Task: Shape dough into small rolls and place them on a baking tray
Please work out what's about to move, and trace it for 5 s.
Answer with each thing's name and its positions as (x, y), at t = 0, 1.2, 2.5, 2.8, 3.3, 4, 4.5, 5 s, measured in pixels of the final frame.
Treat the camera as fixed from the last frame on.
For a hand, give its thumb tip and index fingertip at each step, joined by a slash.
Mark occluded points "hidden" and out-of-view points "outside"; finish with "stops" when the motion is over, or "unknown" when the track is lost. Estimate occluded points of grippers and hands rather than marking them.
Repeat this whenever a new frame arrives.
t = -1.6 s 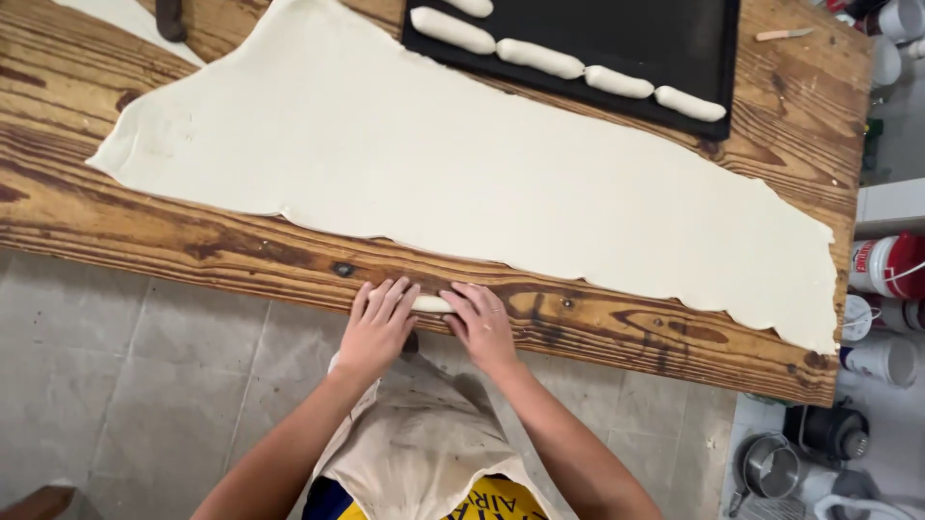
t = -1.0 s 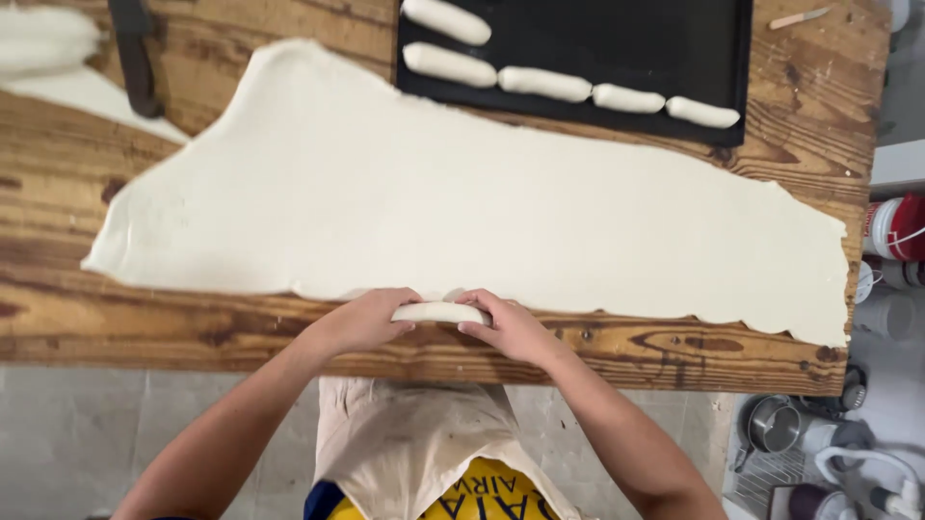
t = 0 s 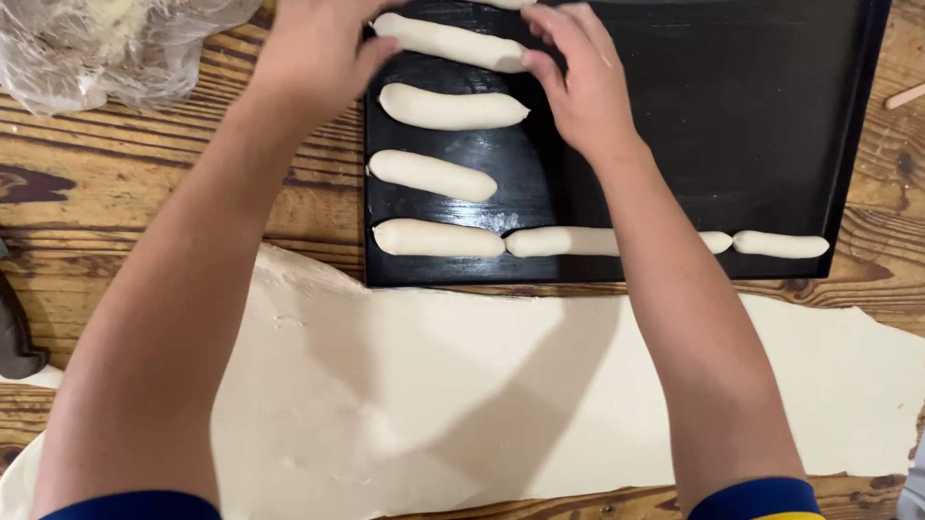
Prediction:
small dough roll: (452, 108) hidden (411, 464) (451, 144) (451, 108) stops
small dough roll: (432, 175) (432, 175) (432, 175) (432, 175) (437, 169) outside outside outside
left hand: (402, 51)/(402, 10) outside (387, 481)/(379, 437) (419, 164)/(415, 133) (411, 181)/(421, 142) outside/(433, 513) outside/(423, 513) outside
right hand: (519, 56)/(517, 22) outside (457, 471)/(448, 441) (502, 179)/(504, 149) (457, 197)/(461, 144) outside outside/(457, 491) outside

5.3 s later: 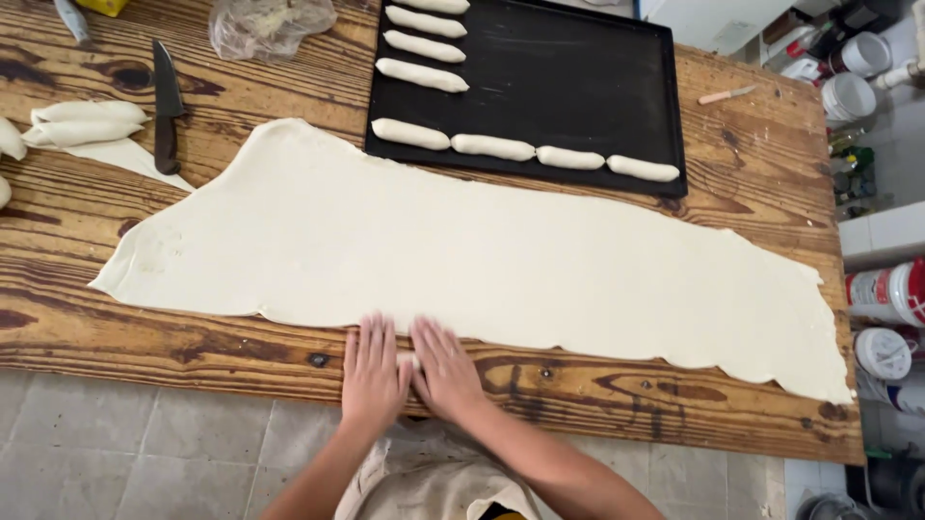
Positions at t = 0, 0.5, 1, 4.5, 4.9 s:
small dough roll: (406, 361) (407, 272) (415, 106) (420, 112) (420, 112)
left hand: (411, 361)/(394, 321) (390, 292)/(400, 276) (395, 117)/(403, 100) unknown
right hand: (409, 369)/(409, 328) (426, 274)/(418, 257) (432, 116)/(430, 96) unknown

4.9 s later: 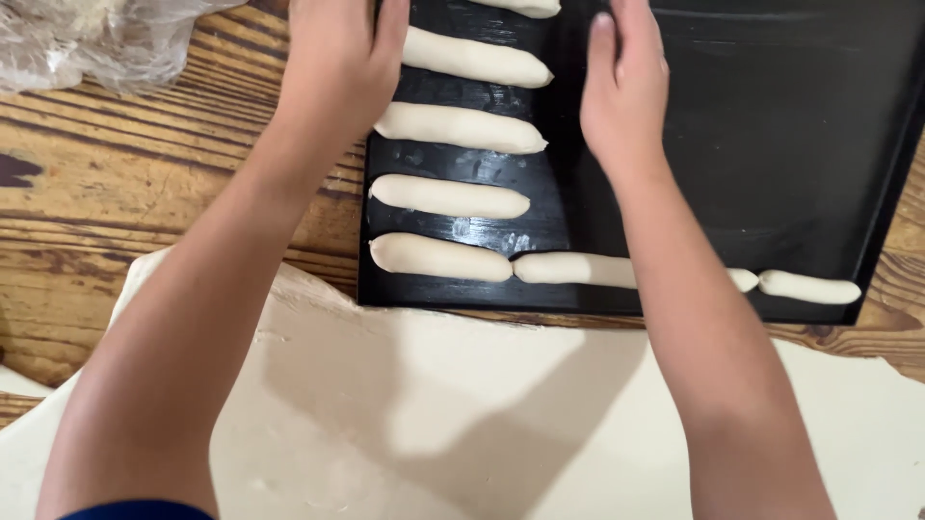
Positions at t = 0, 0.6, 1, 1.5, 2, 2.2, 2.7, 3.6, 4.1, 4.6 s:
large flat dough sheet: (477, 426) (477, 426) (477, 426) (477, 426) (490, 440) (498, 433) (502, 405) (508, 390) (518, 361) (556, 368)
right hand: (603, 25)/(600, 9) outside outside outside outside outside/(215, 484) (322, 510)/(343, 481) outside/(440, 503) (558, 514)/(601, 492) outside/(668, 505)

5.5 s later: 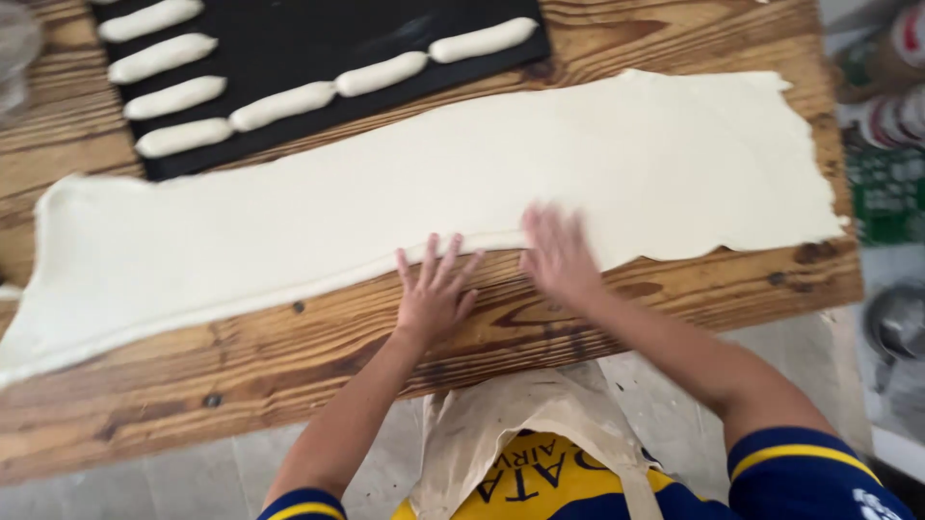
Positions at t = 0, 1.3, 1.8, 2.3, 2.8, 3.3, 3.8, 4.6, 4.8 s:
large kitchen knife: outside outside outside outside outside outside outside (22, 323) (22, 340)
large flat dough sheet: (434, 188) (465, 181) (481, 174) (479, 176) (441, 171) (324, 210) (228, 234) (256, 222) (256, 222)
left hand: (480, 297)/(485, 257) (671, 245)/(674, 204) (723, 236)/(728, 193) (757, 229)/(773, 182) (595, 246)/(582, 214) (188, 335)/(154, 336) (33, 354)/outside (21, 363)/outside (26, 363)/outside
right hand: (521, 260)/(531, 218) (717, 210)/(729, 173) (783, 176)/(811, 135) (772, 206)/(766, 171) (811, 160)/(803, 132) (571, 170)/(565, 137) outside (27, 331)/outside (37, 345)/outside

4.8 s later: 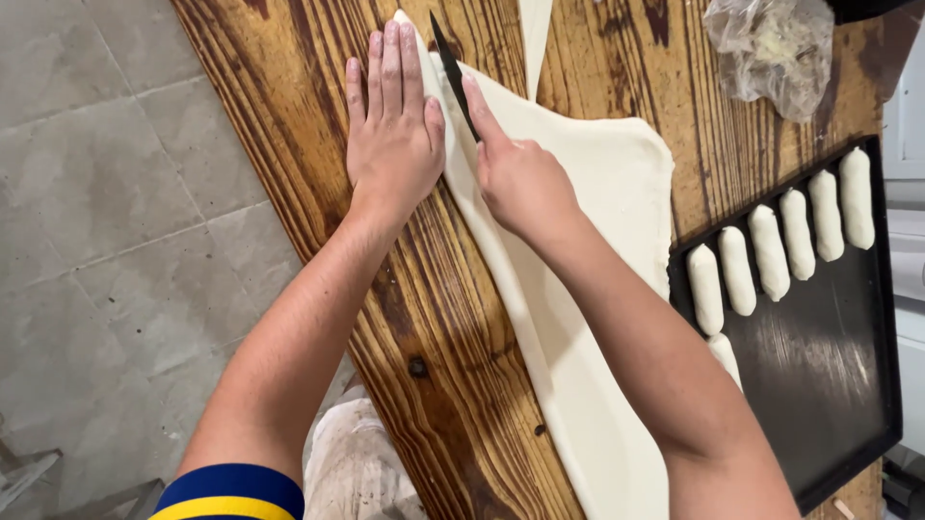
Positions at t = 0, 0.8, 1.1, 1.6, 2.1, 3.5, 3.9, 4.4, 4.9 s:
large kitchen knife: (458, 84) (528, 322) (573, 451) outside outside outside outside outside outside
long dough rope: hidden (522, 343) (523, 375) (565, 488) outside (529, 417) stops
small dough scrap: hidden hidden hidden hidden hidden outside outside outside (407, 517)
left hand: (429, 100)/(406, 33) (421, 125)/(408, 85) (494, 288)/(511, 250) outside outside outside outside outside (404, 503)/(408, 490)
right hand: (481, 150)/(468, 78) (568, 390)/(541, 334) outside/(587, 464) outside outside outside outside outside outside

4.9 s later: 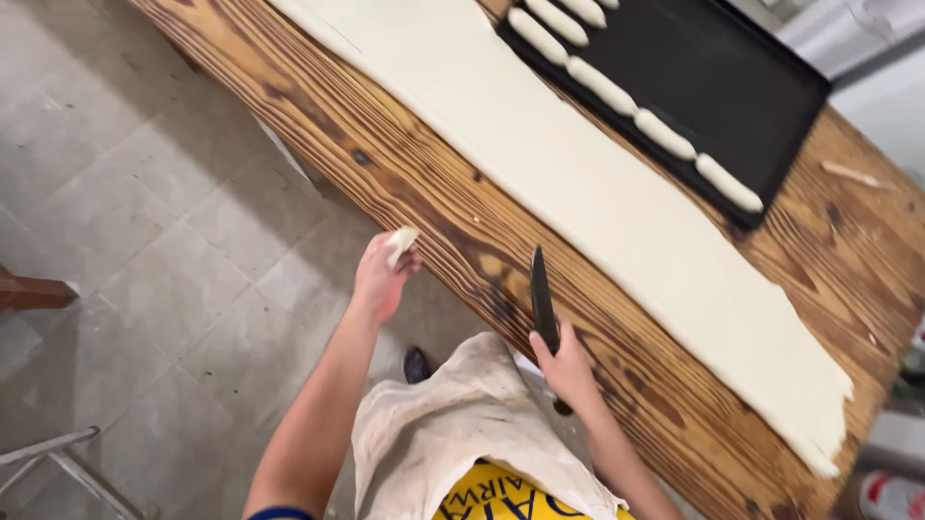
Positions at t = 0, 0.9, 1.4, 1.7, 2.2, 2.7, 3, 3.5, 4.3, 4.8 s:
large kitchen knife: (543, 311) outside outside outside outside outside outside outside hidden hidden
long dough rope: (556, 224) (556, 224) (479, 183) (490, 183) (467, 165) (459, 172) (483, 193) (476, 232) (512, 247) (562, 302)
small dough scrap: (400, 243) outside hidden hidden hidden hidden hidden hidden hidden hidden
left hand: (399, 243)/(399, 237) outside (304, 38)/(319, 5) (281, 28)/(296, 19) (236, 33)/outside (216, 46)/(234, 8) (251, 29)/(265, 4) (373, 157)/(383, 131) (465, 243)/(477, 211) (523, 291)/(529, 258)
right hand: (531, 333)/(549, 315) outside (331, 57)/(348, 31) (315, 44)/(326, 43) (243, 40)/(269, 18) (281, 77)/(298, 52) (391, 125)/(410, 108) (419, 164)/(439, 165) (525, 250)/(536, 241) (606, 314)/(612, 303)

